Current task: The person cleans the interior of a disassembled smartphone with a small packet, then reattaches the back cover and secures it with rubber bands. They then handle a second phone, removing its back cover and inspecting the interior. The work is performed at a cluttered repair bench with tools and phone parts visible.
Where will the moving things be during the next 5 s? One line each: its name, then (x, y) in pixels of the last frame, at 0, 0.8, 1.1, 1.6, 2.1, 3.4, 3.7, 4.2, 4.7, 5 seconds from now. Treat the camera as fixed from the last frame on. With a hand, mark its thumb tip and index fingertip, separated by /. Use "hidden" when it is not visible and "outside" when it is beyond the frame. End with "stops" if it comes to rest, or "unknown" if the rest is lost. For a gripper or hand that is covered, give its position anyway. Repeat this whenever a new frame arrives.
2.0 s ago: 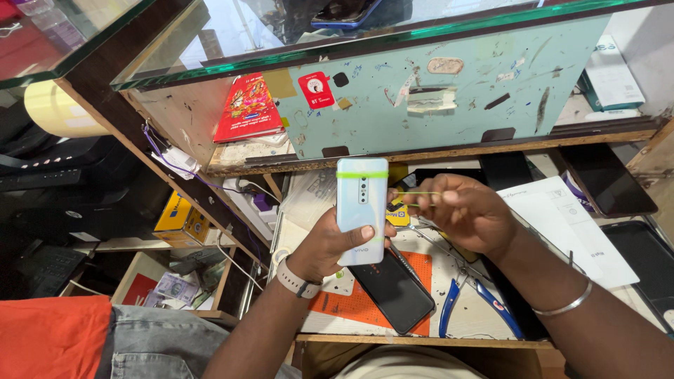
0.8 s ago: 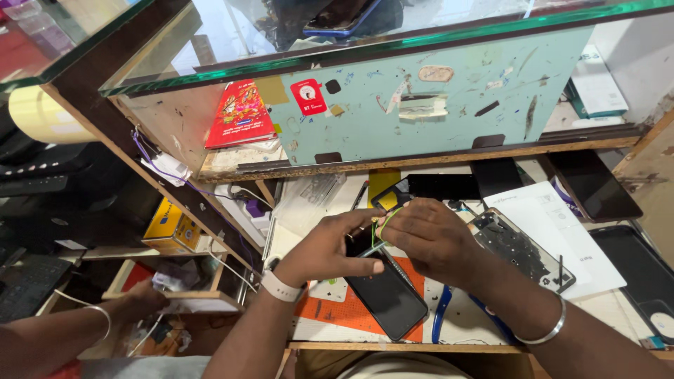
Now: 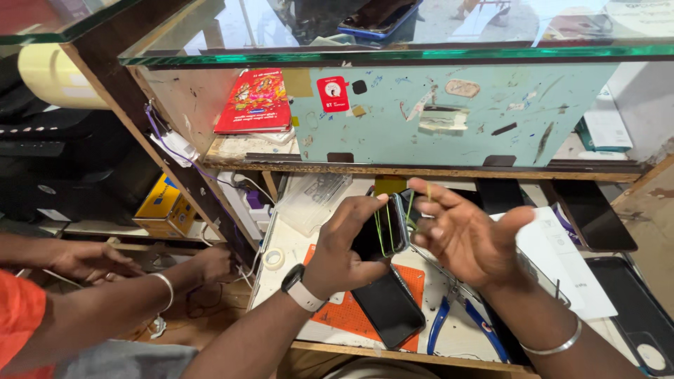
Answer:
pale blue smartphone with black screen: (371, 232) (357, 225) (381, 254) (367, 224) (379, 246) (366, 211) (366, 213) (365, 212) (368, 217) (369, 217)
green rubber band: (390, 224) (396, 203) (401, 254) (381, 218) (394, 246) (374, 245) (373, 247) (373, 246) (375, 251) (375, 251)
left hand: (384, 254)/(383, 198) (373, 230)/(373, 189) (380, 282)/(401, 232) (372, 249)/(371, 196) (375, 273)/(393, 205) (368, 216)/(370, 189) (367, 216)/(369, 189) (367, 215)/(368, 191) (370, 220)/(369, 194) (372, 223)/(372, 193)
right hand: (521, 213)/(417, 189) (457, 252)/(428, 232) (453, 253)/(409, 223) (394, 238)/(394, 227) (399, 236)/(395, 221) (378, 271)/(395, 207) (380, 273)/(395, 208) (381, 271)/(390, 207) (381, 276)/(389, 200) (381, 278)/(393, 195)

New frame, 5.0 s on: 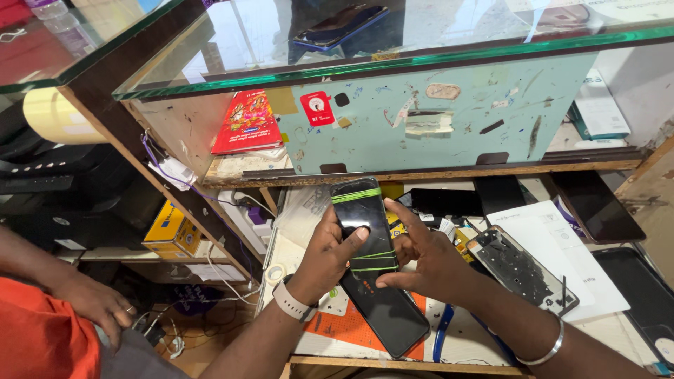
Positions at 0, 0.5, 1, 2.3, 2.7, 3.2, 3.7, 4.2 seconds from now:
pale blue smartphone with black screen: (363, 225) (361, 221) (361, 222) (377, 223) (378, 224) (375, 224) (383, 226) (382, 225)
green rubber band: (372, 260) (372, 255) (372, 254) (388, 254) (389, 253) (384, 253) (392, 257) (392, 258)
left hand: (366, 231)/(365, 202) (362, 225)/(359, 203) (360, 225)/(358, 202) (371, 260)/(372, 203) (372, 261)/(370, 202) (371, 239)/(369, 197) (380, 256)/(370, 202) (378, 257)/(366, 198)
right hand: (380, 287)/(386, 202) (378, 276)/(385, 212) (381, 275)/(386, 211) (384, 264)/(377, 230) (384, 260)/(377, 228) (392, 268)/(377, 228) (392, 233)/(379, 239) (391, 236)/(379, 238)

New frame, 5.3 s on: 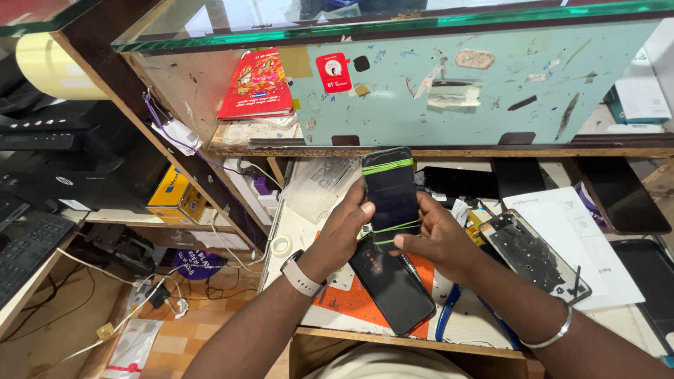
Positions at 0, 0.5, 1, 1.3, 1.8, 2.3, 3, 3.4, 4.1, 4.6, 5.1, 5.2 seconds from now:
pale blue smartphone with black screen: (393, 197) (430, 216) (469, 236) (494, 248) (479, 240) (396, 228) (391, 229) (393, 232) (398, 215) (411, 209) (406, 233) (405, 236)
green rubber band: (397, 230) (435, 251) (476, 275) (503, 290) (496, 279) (417, 253) (412, 253) (412, 254) (425, 225) (440, 215) (424, 265) (425, 267)
black phone case: (392, 287) (392, 287) (392, 287) (381, 261) (378, 223) (397, 225) (391, 224) (393, 226) (400, 213) (407, 205) (407, 227) (407, 229)
left hand: (369, 205)/(384, 174) (345, 178)/(369, 173) (371, 241)/(363, 229) (370, 215)/(369, 202) (366, 193)/(366, 188) (379, 192)/(387, 200) (364, 183)/(373, 181) (366, 183)/(374, 185) (349, 176)/(360, 184) (380, 206)/(378, 192) (384, 215)/(388, 185) (386, 218)/(389, 188)

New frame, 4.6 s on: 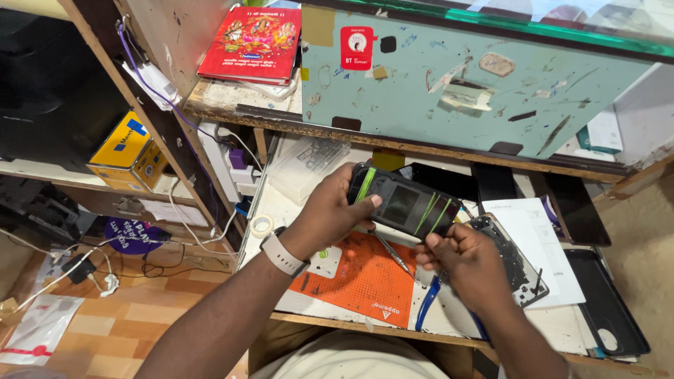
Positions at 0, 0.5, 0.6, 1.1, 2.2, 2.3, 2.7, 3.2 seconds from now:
pale blue smartphone with black screen: (404, 204) (403, 228) (402, 230) (404, 236) hidden hidden hidden hidden
green rubber band: (432, 214) (418, 260) (418, 262) (416, 269) hidden hidden hidden hidden
black phone case: (408, 200) (411, 222) (409, 224) (409, 232) hidden hidden hidden hidden
left hand: (379, 198)/(377, 184) (387, 207)/(392, 178) (388, 211)/(393, 181) (391, 216)/(396, 186) outside outside outside outside
right hand: (431, 241)/(426, 243) (420, 261)/(435, 216) (420, 263)/(431, 218) (421, 270)/(430, 224) (466, 188)/(480, 180) (466, 188)/(480, 181) (469, 186)/(481, 184) (458, 192)/(471, 184)

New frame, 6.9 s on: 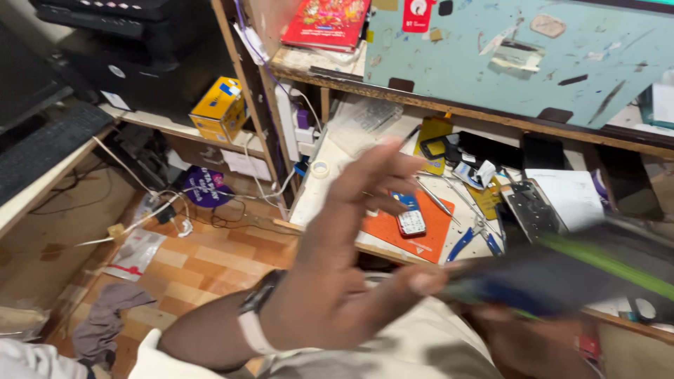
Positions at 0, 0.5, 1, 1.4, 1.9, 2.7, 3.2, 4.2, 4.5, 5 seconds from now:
red keypad phone with blue circuit board: (409, 214) (409, 214) (409, 214) (409, 214) (409, 214) (406, 207) (410, 174) (360, 79) (391, 92) (421, 140)
small white display panel: hidden hidden hidden hidden hidden (436, 186) (427, 197) stops
black phone battery: hidden hidden hidden hidden hidden hidden hidden hidden (410, 167) (434, 131)
left hand: (399, 270)/(365, 164) (24, 283)/(9, 253) outside outside (35, 303)/(34, 296) (393, 210)/(424, 181) (407, 179)/(415, 170) (341, 61)/(374, 64) (379, 75)/(408, 80) (409, 131)/(428, 117)

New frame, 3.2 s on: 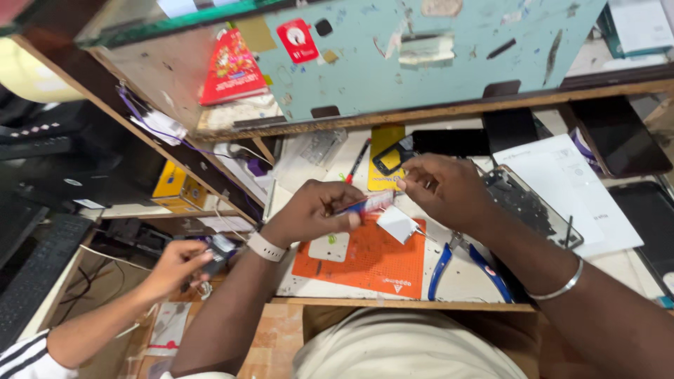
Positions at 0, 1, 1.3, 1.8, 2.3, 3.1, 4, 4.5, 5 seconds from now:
red keypad phone with blue circuit board: (366, 203) (266, 130) (313, 124) (367, 162) (377, 167) (397, 166) (395, 160) (399, 161) (392, 171)
small white display panel: (397, 223) (397, 223) (397, 223) (397, 223) (397, 223) (397, 223) (351, 176) (359, 188) (341, 173)
black phone battery: hidden hidden (365, 196) (371, 153) (373, 156) hidden hidden hidden hidden
left hand: (357, 217)/(367, 201) (234, 123)/(273, 111) (291, 114)/(325, 107) (347, 160)/(365, 135) (358, 164)/(377, 144) (389, 202)/(378, 159) (354, 177)/(344, 158) (366, 188)/(365, 179) (355, 186)/(341, 163)
right hand: (403, 187)/(407, 168) (284, 256)/(287, 229) (365, 183)/(365, 178) (384, 177)/(386, 158) (389, 181)/(382, 171) (402, 154)/(397, 156) (397, 167)/(389, 146) (397, 162)/(391, 152) (390, 182)/(384, 160)

